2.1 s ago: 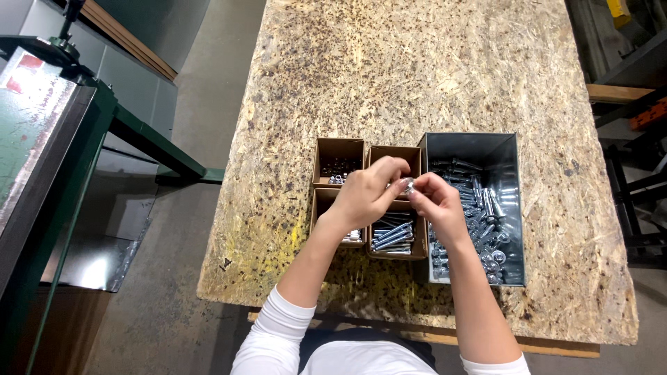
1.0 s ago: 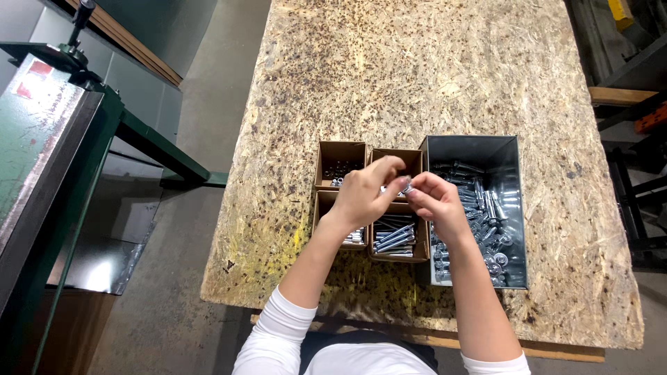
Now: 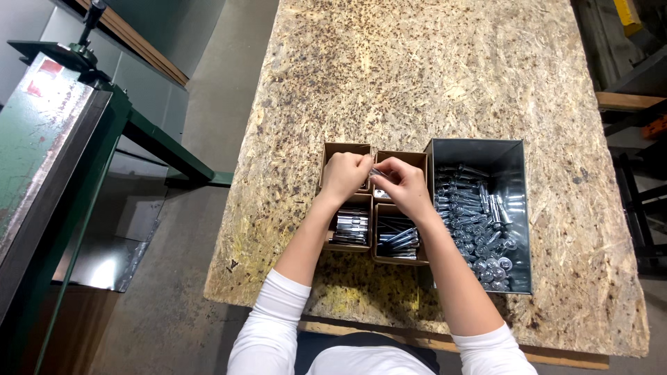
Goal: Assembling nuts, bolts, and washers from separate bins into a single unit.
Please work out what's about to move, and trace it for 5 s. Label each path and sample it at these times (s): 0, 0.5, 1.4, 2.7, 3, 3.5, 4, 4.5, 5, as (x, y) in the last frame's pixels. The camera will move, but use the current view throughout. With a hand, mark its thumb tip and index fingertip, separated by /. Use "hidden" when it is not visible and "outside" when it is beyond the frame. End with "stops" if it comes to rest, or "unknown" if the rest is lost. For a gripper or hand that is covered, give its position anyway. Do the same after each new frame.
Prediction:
steel bolt: (379, 174) (391, 166) (416, 173) (413, 196) (389, 201) (401, 204) hidden hidden hidden
flat steel washer: (373, 171) (388, 164) (410, 169) hidden hidden hidden hidden hidden hidden
shiny metal sleeve: hidden hidden (415, 174) (408, 195) (368, 202) hidden hidden hidden hidden
left hand: (371, 158)/(364, 176) (351, 174)/(346, 172) (408, 177)/(415, 162) (401, 199)/(407, 190) (357, 205)/(355, 203) (352, 238)/(351, 228) (356, 220)/(349, 215) (356, 229)/(349, 222) (382, 214)/(383, 213)
right hand: (372, 178)/(372, 170) (387, 173)/(391, 163) (415, 180)/(411, 169) (409, 202)/(412, 178) (398, 209)/(392, 193) (406, 209)/(398, 197) (407, 233)/(397, 227) (405, 239)/(405, 236) (464, 217)/(457, 202)

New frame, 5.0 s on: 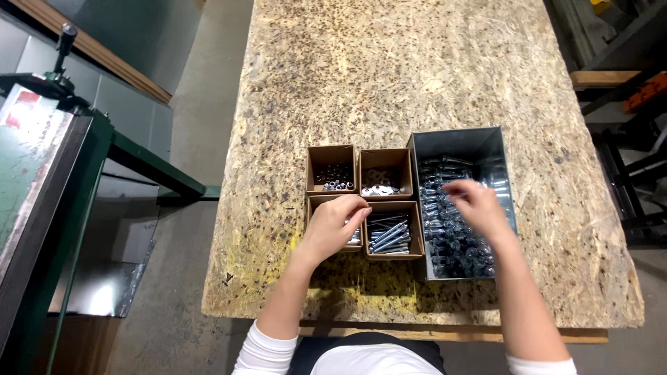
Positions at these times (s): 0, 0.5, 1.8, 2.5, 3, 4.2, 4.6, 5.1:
steel bolt: hidden (456, 203) (389, 202) (378, 199) (376, 200) (366, 177) (353, 167) (383, 161)
steel hex nut: hidden hidden (382, 200) hidden hidden (361, 175) hidden hidden
flat steel washer: hidden hidden (386, 202) hidden hidden (364, 177) (349, 166) (378, 158)
left hand: (367, 211)/(368, 210) (390, 226)/(392, 226) (379, 195)/(376, 200) (370, 188)/(364, 195) (371, 184)/(362, 196) (357, 167)/(359, 166) (349, 154)/(348, 168) (334, 166)/(332, 170)
right hand: (450, 207)/(442, 193) (449, 210)/(450, 200) (388, 209)/(385, 202) (374, 200)/(369, 195) (373, 201)/(370, 197) (362, 178)/(361, 172) (348, 170)/(350, 159) (380, 166)/(384, 157)

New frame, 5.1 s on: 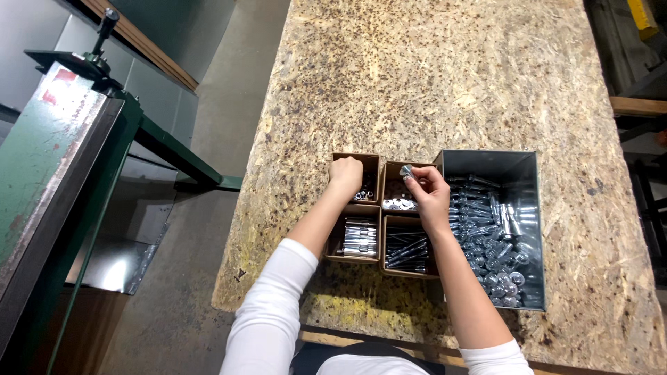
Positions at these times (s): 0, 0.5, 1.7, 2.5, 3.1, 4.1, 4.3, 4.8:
steel bolt: (410, 174) (410, 179) (448, 178) (404, 192) (431, 203) hidden hidden hidden
shiny metal sleeve: (412, 177) (414, 183) (448, 179) (401, 192) hidden hidden hidden hidden
left hand: (357, 172)/(354, 176) (347, 162)/(349, 166) (402, 193)/(405, 192) (390, 193)/(400, 187) (344, 225)/(341, 227) (356, 227)/(353, 220) (360, 228)/(357, 219) (391, 236)/(390, 232)
right hand: (406, 180)/(411, 171) (406, 186)/(410, 176) (448, 180)/(447, 173) (406, 194)/(406, 180) (436, 205)/(431, 197) (418, 247)/(415, 248) (422, 251)/(416, 249) (508, 219)/(499, 207)

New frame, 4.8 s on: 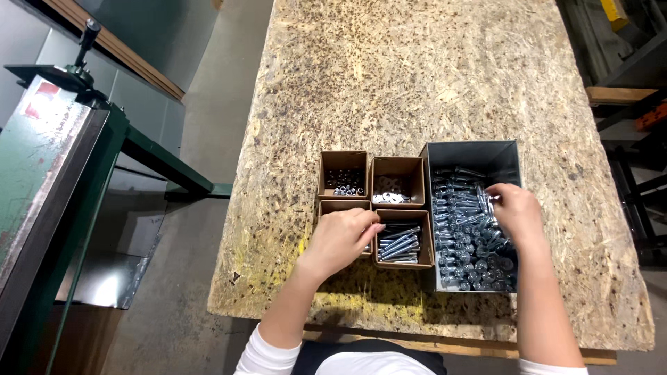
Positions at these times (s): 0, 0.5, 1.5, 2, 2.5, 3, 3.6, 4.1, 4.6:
steel bolt with sleeve and washer: hidden (463, 219) (432, 217) (398, 231) (402, 234) (406, 230) (402, 219) (402, 214) (399, 213)
steel hex nut: hidden hidden (428, 215) (394, 229) (396, 232) (398, 226) (393, 214) (390, 212) (390, 208)
left hand: (379, 226)/(377, 223) (390, 219)/(398, 220) (390, 224)/(393, 212) (393, 228)/(393, 227) (394, 234)/(396, 228) (396, 230)/(396, 225) (392, 212)/(384, 214) (389, 216)/(387, 211) (390, 208)/(384, 212)
right hand: (492, 206)/(483, 195) (462, 228)/(460, 219) (430, 231)/(433, 219) (399, 237)/(396, 230) (401, 239)/(397, 234) (404, 236)/(402, 228) (396, 224)/(393, 215) stops

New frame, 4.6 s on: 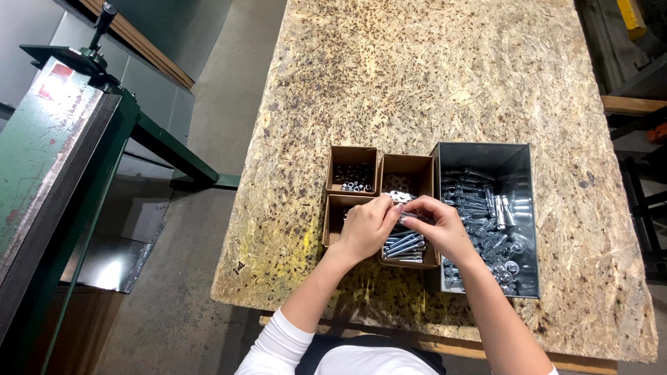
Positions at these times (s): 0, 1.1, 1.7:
left hand: (399, 208)/(392, 212) (398, 208)/(397, 204) (357, 170)/(350, 169)
right hand: (401, 222)/(399, 211) (403, 218)/(403, 207) (415, 210)/(415, 200)

